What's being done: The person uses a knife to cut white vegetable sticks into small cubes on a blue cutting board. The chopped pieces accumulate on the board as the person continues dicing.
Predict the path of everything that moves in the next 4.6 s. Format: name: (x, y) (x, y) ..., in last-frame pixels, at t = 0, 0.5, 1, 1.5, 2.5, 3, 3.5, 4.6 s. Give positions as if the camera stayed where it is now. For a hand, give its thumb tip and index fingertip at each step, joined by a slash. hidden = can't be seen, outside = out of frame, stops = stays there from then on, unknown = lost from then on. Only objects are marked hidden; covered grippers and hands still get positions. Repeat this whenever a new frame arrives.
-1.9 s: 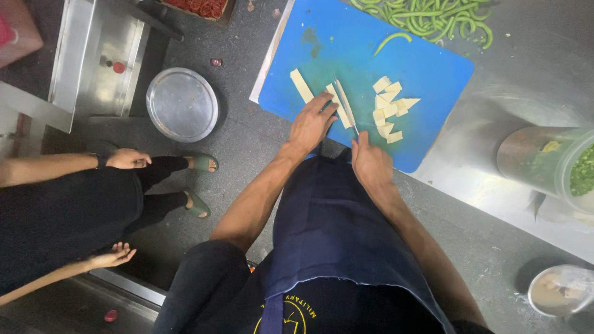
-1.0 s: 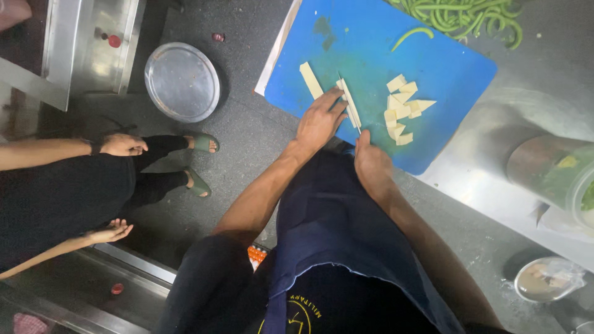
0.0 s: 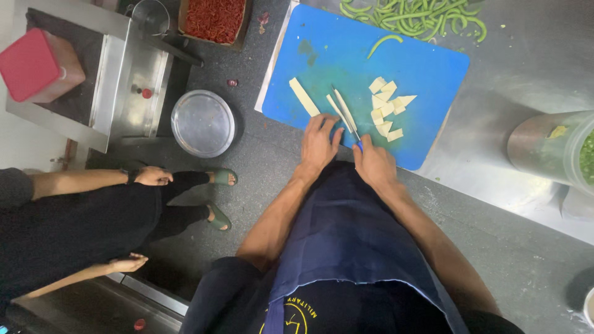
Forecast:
blue-handled knife: (355, 134) (352, 133) (355, 137) (360, 132) (383, 138) (371, 133) (365, 137) (362, 142)
white vegetable stick: (343, 111) (335, 108) (329, 120) (326, 114) (332, 103) (335, 105) (336, 112) (339, 112)
left hand: (340, 129)/(337, 115) (337, 128)/(334, 115) (329, 113)/(333, 107) (337, 118)/(320, 109) (326, 97)/(328, 81) (333, 115)/(339, 93) (333, 124)/(337, 107) (338, 120)/(340, 112)
right hand: (354, 146)/(363, 142) (354, 148)/(355, 151) (363, 143)/(357, 149) (358, 147)/(365, 139) (383, 154)/(391, 144) (371, 147)/(379, 141) (366, 153)/(372, 145) (365, 158)/(375, 156)

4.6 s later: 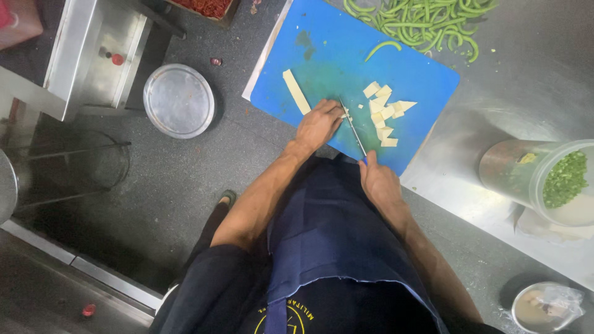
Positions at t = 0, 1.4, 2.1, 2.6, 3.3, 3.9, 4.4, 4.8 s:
blue-handled knife: (360, 146) (360, 146) (354, 148) (351, 150) (355, 147) (353, 149) (351, 148) (345, 151)
white vegetable stick: (343, 113) (337, 119) (338, 116) (334, 120) (338, 120) (336, 124) (336, 123) (331, 124)
left hand: (340, 120)/(344, 113) (336, 128)/(340, 118) (334, 126)/(339, 116) (333, 127)/(336, 119) (336, 128)/(338, 119) (335, 129)/(338, 121) (331, 131)/(333, 123) (328, 131)/(330, 124)
right hand: (361, 162)/(371, 160) (358, 161)/(367, 158) (356, 164)/(365, 160) (354, 164)/(362, 161) (354, 162)/(364, 161) (353, 164)/(363, 162) (350, 165)/(358, 161) (348, 168)/(357, 163)

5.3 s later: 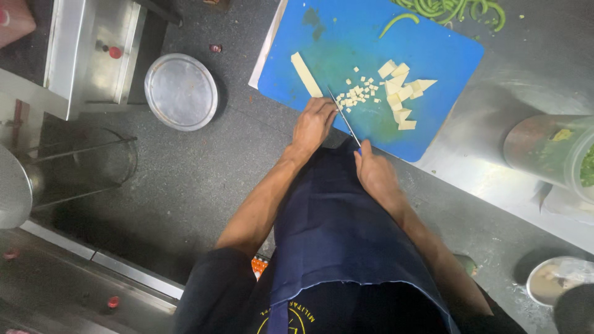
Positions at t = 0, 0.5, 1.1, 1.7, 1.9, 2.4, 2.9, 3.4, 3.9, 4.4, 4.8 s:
blue-handled knife: (354, 135) (354, 136) (368, 127) (351, 149) (363, 138) (369, 154) (398, 146) (395, 121) (384, 104) (352, 103) (351, 101)
white vegetable stick: (306, 75) (306, 75) (306, 75) (306, 75) (306, 75) (306, 75) (306, 75) (338, 73) (338, 75) (335, 72) (334, 69)
pile of small white diced cubes: (359, 93) (359, 93) (358, 96) (380, 122) (380, 122) (376, 106) (371, 89) (376, 80) stops
left hand: (337, 112)/(337, 107) (336, 113)/(337, 106) (338, 101)/(342, 92) (319, 81)/(325, 78) (344, 101)/(347, 76) (338, 101)/(342, 84) (361, 80)/(363, 70) (335, 100)/(330, 50) (330, 90)/(333, 71) (335, 86)/(331, 69) (336, 85)/(332, 67)
right hand: (356, 153)/(366, 147) (357, 153)/(365, 147) (367, 144)/(377, 138) (352, 157)/(344, 158) (357, 151)/(350, 153) (366, 168)/(363, 161) (396, 161)/(402, 156) (390, 139)/(399, 135) (382, 124)/(390, 116) (352, 116)/(361, 113) (352, 116)/(362, 115)

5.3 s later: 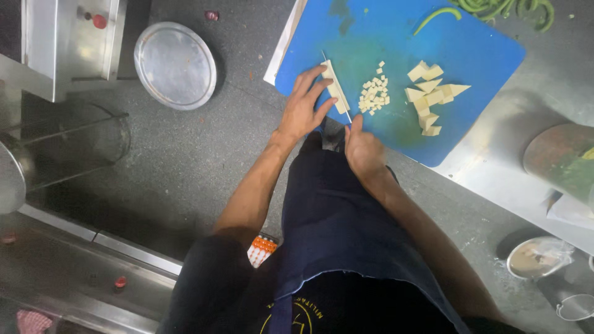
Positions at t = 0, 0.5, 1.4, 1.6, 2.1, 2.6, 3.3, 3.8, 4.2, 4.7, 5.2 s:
blue-handled knife: (348, 114) (349, 114) (348, 113) (345, 110) (385, 107) (384, 135) (353, 119) (353, 114) (368, 115) (371, 123) (362, 118)
white vegetable stick: (335, 87) (331, 97) (334, 84) (337, 93) (362, 111) (392, 134) (360, 128) (350, 117) (335, 106) (350, 125) (361, 122)
left hand: (336, 101)/(332, 83) (332, 100)/(328, 82) (337, 98)/(332, 79) (334, 98)/(330, 79) (347, 86)/(327, 58) (321, 95)/(337, 58) (329, 98)/(331, 73) (329, 96)/(332, 82) (315, 80)/(315, 65) (328, 96)/(337, 76) (341, 101)/(346, 88)
right hand: (347, 129)/(359, 122) (347, 130)/(357, 125) (346, 129)/(362, 117) (346, 128)/(356, 119) (376, 126)/(378, 129) (381, 153)/(386, 148) (353, 134)/(361, 125) (352, 135)/(360, 126) (366, 134)/(372, 123) (372, 142)/(378, 130) (359, 138)/(367, 128)

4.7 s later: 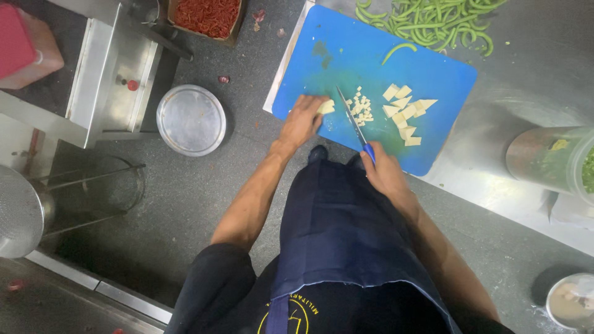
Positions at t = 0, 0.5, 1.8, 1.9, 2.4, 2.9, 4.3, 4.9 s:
blue-handled knife: (361, 137) (352, 132) (359, 143) (359, 143) (358, 142) (356, 139) (349, 139) (346, 140)
white vegetable stick: (325, 108) (335, 110) (339, 114) (339, 113) (338, 116) (336, 115) stops
left hand: (320, 115)/(326, 96) (331, 118)/(335, 107) (338, 121)/(341, 111) (338, 121)/(340, 112) (336, 123)/(340, 113) (335, 122)/(337, 114) (329, 123)/(331, 113) (327, 123)/(327, 115)
right hand: (363, 153)/(368, 144) (351, 149)/(357, 141) (357, 158)/(366, 154) (357, 159)/(367, 155) (355, 158)/(364, 156) (352, 155)/(362, 152) (347, 155)/(356, 150) (347, 160)/(356, 154)

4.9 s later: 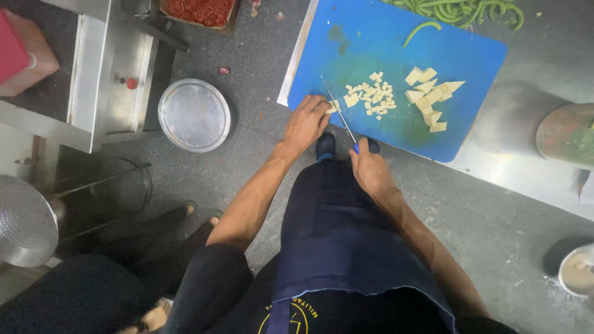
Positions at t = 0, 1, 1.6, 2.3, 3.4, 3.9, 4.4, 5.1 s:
blue-handled knife: (349, 132) (345, 133) (342, 135) (345, 132) (338, 136) (368, 124) (349, 137) (356, 127)
pile of small white diced cubes: (372, 96) (372, 96) (372, 96) (372, 96) (372, 96) (362, 99) (361, 101) (343, 101)
left hand: (327, 116)/(328, 108) (329, 115)/(329, 107) (327, 118)/(327, 109) (326, 119)/(325, 111) (325, 118)/(323, 112) (334, 101)/(339, 89) (323, 85)/(317, 71) (351, 101)/(339, 77)
right hand: (350, 153)/(359, 145) (348, 151)/(356, 144) (345, 151)/(354, 144) (346, 149)/(356, 144) (342, 152)/(350, 147) (363, 140)/(365, 146) (357, 146)/(349, 154) (357, 146)/(365, 140)

